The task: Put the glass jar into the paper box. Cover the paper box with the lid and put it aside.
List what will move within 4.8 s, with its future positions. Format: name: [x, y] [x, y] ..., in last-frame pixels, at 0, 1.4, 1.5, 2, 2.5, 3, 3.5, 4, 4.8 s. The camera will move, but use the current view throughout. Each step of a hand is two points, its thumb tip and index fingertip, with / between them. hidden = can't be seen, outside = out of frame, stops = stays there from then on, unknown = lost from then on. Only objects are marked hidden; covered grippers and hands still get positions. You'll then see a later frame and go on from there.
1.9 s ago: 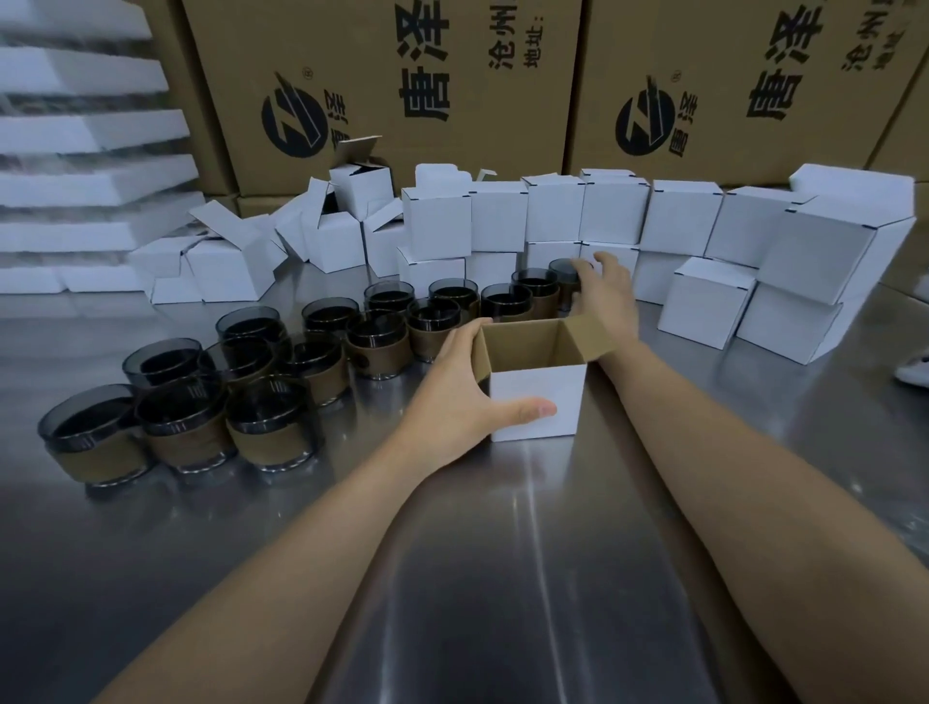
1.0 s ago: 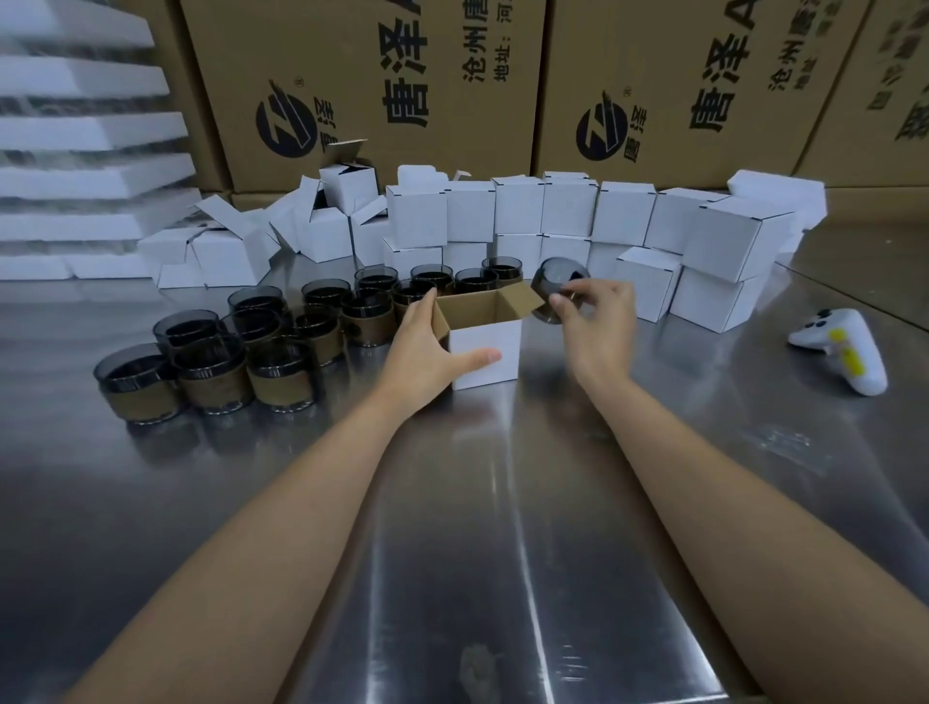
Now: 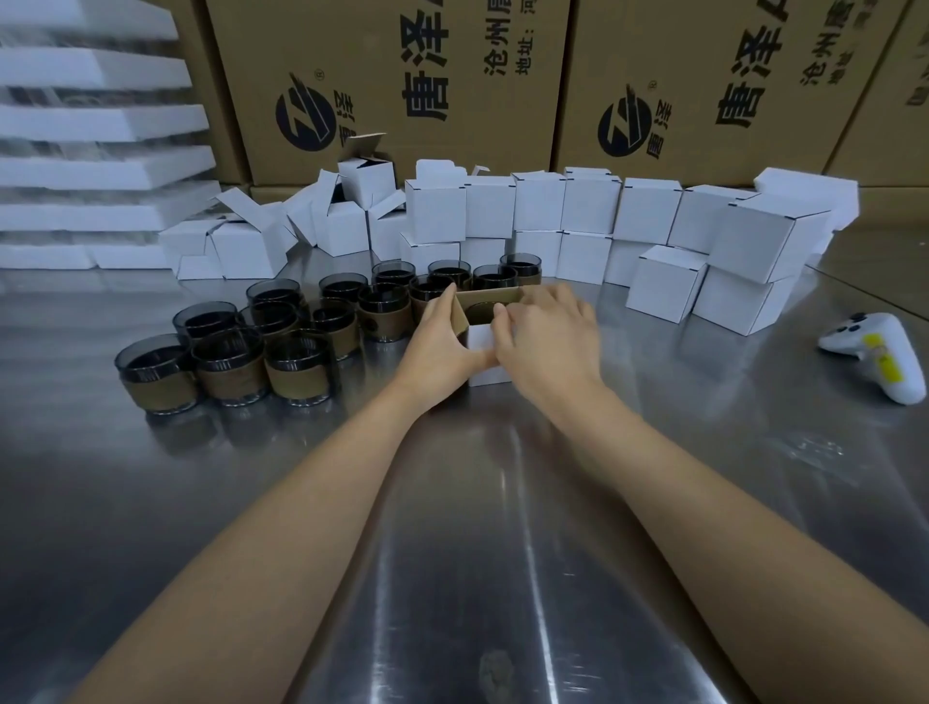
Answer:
white paper box: [486, 341] [499, 344] [499, 344] [497, 349] [498, 349] [498, 351] [496, 352] [498, 351] [572, 297]
left hand: [510, 345]/[453, 279] [441, 294]/[471, 304] [460, 292]/[470, 301] [467, 309]/[436, 277] [466, 307]/[482, 292] [465, 293]/[486, 304] [492, 301]/[494, 299] [494, 320]/[502, 296] [482, 318]/[503, 309]
right hand: [502, 301]/[505, 318] [519, 312]/[508, 306] [519, 311]/[508, 304] [515, 316]/[507, 312] [513, 307]/[501, 300] [502, 300]/[501, 287] [501, 291]/[499, 296] [494, 319]/[494, 318] [547, 332]/[530, 325]

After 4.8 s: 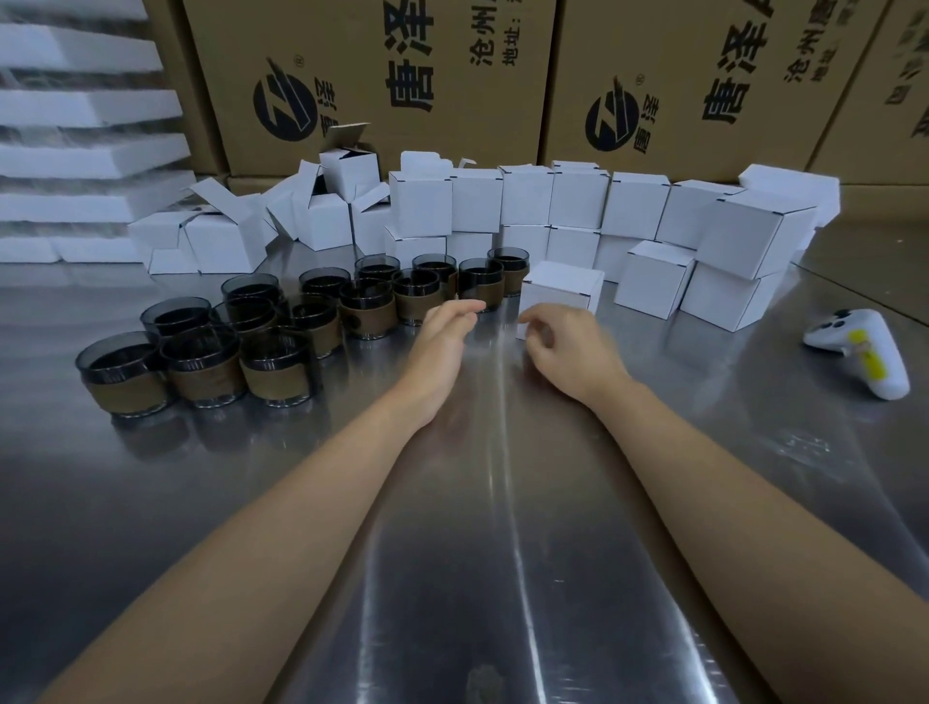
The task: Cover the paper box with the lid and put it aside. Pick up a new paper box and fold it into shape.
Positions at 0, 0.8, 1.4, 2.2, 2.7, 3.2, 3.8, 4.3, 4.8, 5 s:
white paper box: [560, 293] [594, 270] stops
white paper box: [226, 237] [226, 237] [226, 237] [226, 237] [233, 209] [260, 143] [500, 300] [509, 328] [493, 334] [489, 339]
left hand: [468, 315]/[490, 305] [478, 319]/[509, 322] [463, 330]/[481, 311] [328, 192]/[329, 174] [258, 207]/[254, 209] [258, 147]/[251, 134] [460, 312]/[486, 292] [430, 302]/[456, 284] [479, 294]/[459, 281] [481, 302]/[453, 284]
right hand: [535, 328]/[517, 321] [570, 304]/[559, 268] [516, 314]/[515, 297] [453, 333]/[473, 349] [437, 335]/[462, 351] [441, 326]/[465, 347] [580, 306]/[567, 296] [565, 293]/[554, 281] [502, 293]/[523, 297] [507, 289]/[524, 300]

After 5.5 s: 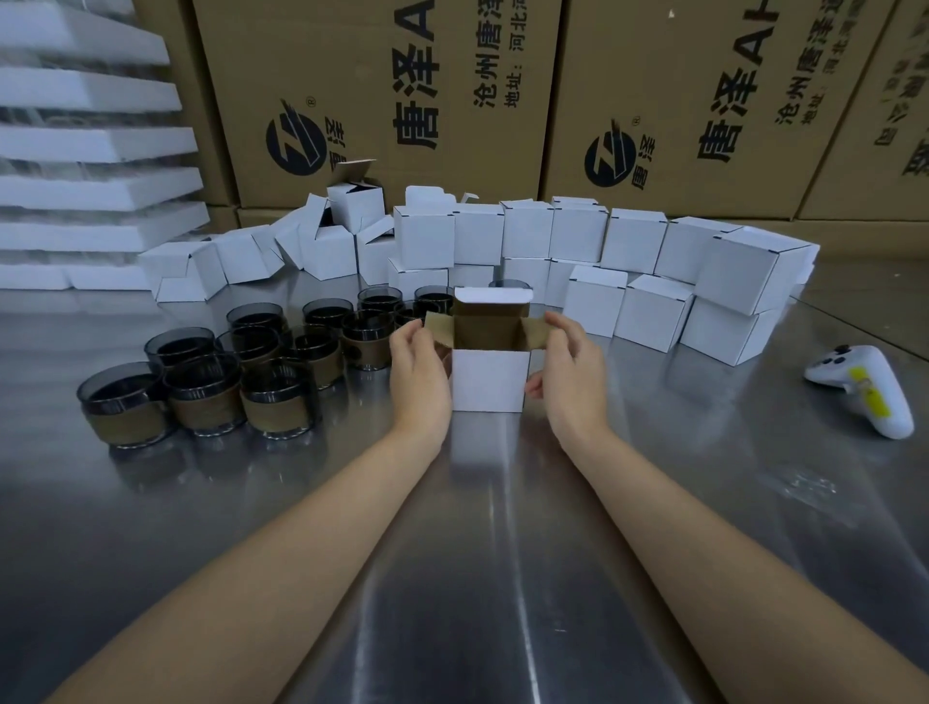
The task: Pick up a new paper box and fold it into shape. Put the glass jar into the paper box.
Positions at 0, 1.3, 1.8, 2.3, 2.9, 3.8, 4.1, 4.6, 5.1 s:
white paper box: [489, 369] [503, 388] [486, 386] [493, 386] [484, 365] [491, 372] [496, 385] [485, 377] [496, 370]
glass jar with brown sleeve: [511, 284] [511, 284] [511, 284] [511, 284] [524, 301] [547, 273] [500, 316] [486, 343] [487, 349]
left hand: [423, 327]/[430, 319] [454, 344]/[455, 374] [474, 343]/[456, 314] [519, 390]/[478, 313] [511, 358]/[438, 297] [512, 370]/[446, 306] [513, 374]/[454, 307] [506, 371]/[447, 307] [495, 364]/[461, 321]
right hand: [559, 333]/[544, 308] [548, 316]/[527, 307] [549, 321]/[523, 359] [544, 321]/[526, 324] [531, 308]/[529, 294] [541, 276]/[562, 272] [476, 316]/[512, 311] [498, 323]/[507, 332] [529, 327]/[513, 331]

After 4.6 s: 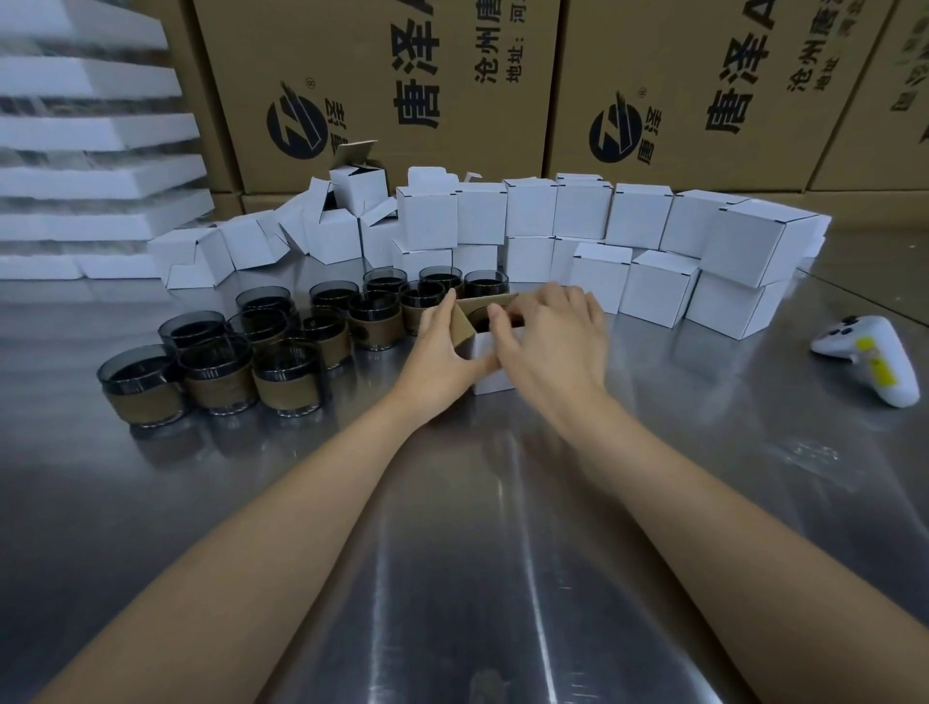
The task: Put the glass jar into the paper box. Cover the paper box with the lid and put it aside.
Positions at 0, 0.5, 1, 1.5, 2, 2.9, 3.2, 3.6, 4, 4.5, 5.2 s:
white paper box: [489, 353] [501, 346] [499, 352] [489, 360] [489, 360] [488, 361] [493, 363] [488, 360] [488, 357] [539, 320] [530, 297]
left hand: [511, 348]/[451, 286] [499, 341]/[465, 299] [407, 289]/[464, 293] [471, 320]/[479, 304] [471, 320]/[449, 279] [489, 307]/[484, 305] [489, 322]/[490, 309] [482, 336]/[479, 276] [485, 326]/[471, 285] [481, 311]/[468, 296] [473, 321]/[493, 312]
right hand: [501, 299]/[511, 308] [533, 303]/[518, 308] [520, 322]/[514, 324] [512, 326]/[492, 318] [517, 324]/[513, 291] [491, 311]/[502, 305] [497, 325]/[487, 312] [501, 338]/[485, 327] [499, 327]/[487, 313] [539, 310]/[583, 253] [543, 323]/[531, 311]

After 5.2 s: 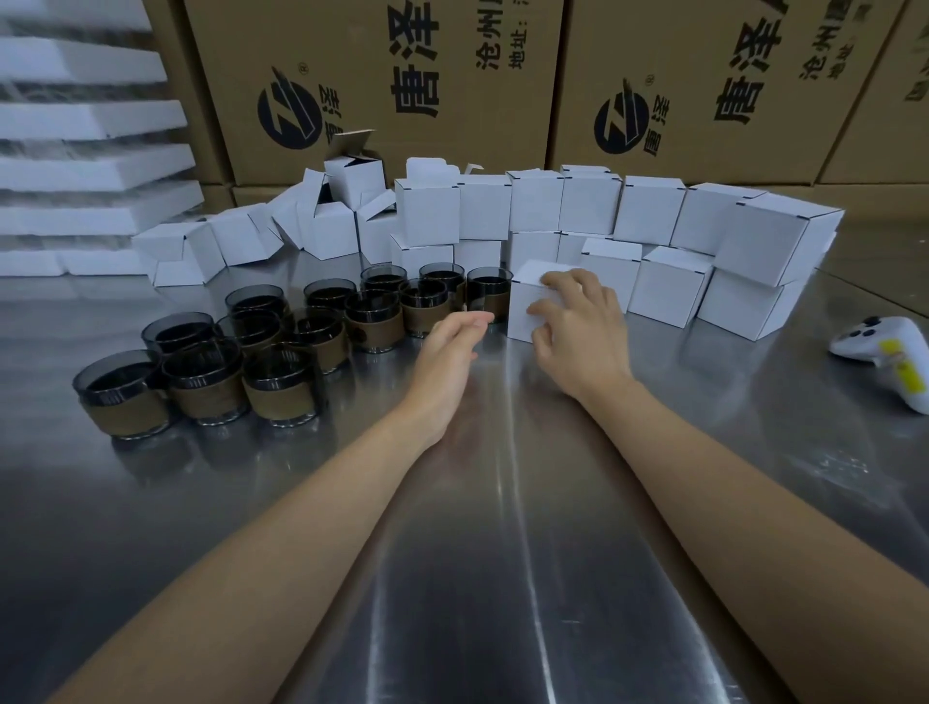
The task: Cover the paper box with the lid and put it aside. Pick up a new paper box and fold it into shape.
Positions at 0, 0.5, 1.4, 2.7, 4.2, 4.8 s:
white paper box: [540, 299] [545, 283] [535, 275] [549, 266] stops
white paper box: [179, 254] [179, 254] [179, 254] [179, 254] [209, 90] [498, 325]
left hand: [479, 324]/[500, 314] [485, 327]/[511, 322] [492, 331]/[519, 331] [412, 266]/[435, 256] [279, 126]/[140, 97] [493, 327]/[464, 320]
right hand: [551, 325]/[539, 312] [567, 300]/[560, 291] [531, 310]/[508, 288] [460, 366]/[468, 365] [455, 341]/[467, 350] [515, 304]/[531, 288]

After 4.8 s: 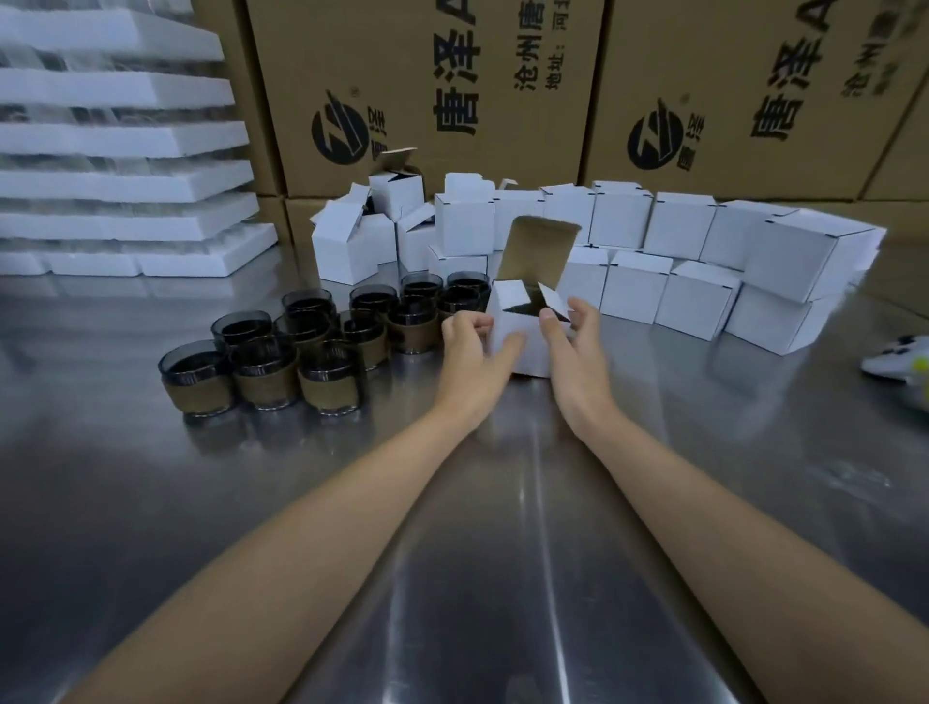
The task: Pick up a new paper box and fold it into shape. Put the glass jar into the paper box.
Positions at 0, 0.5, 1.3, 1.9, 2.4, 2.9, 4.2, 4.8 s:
white paper box: [527, 329] [515, 355] [511, 352] [500, 349] [496, 347] [496, 349] [505, 352] [507, 352]
glass jar with brown sleeve: hidden hidden hidden hidden [555, 333] [560, 345] [570, 343] [582, 326]
left hand: [523, 332]/[495, 325] [523, 319]/[482, 332] [453, 325]/[472, 323] [472, 318]/[455, 302] [472, 316]/[454, 303] [471, 316]/[452, 306] [490, 313]/[461, 307] [495, 314]/[464, 305]
right hand: [544, 311]/[560, 297] [540, 308]/[544, 312] [550, 312]/[542, 328] [535, 308]/[523, 293] [548, 324]/[550, 313] [595, 336]/[572, 313] [560, 323]/[572, 332] [584, 297]/[599, 311]

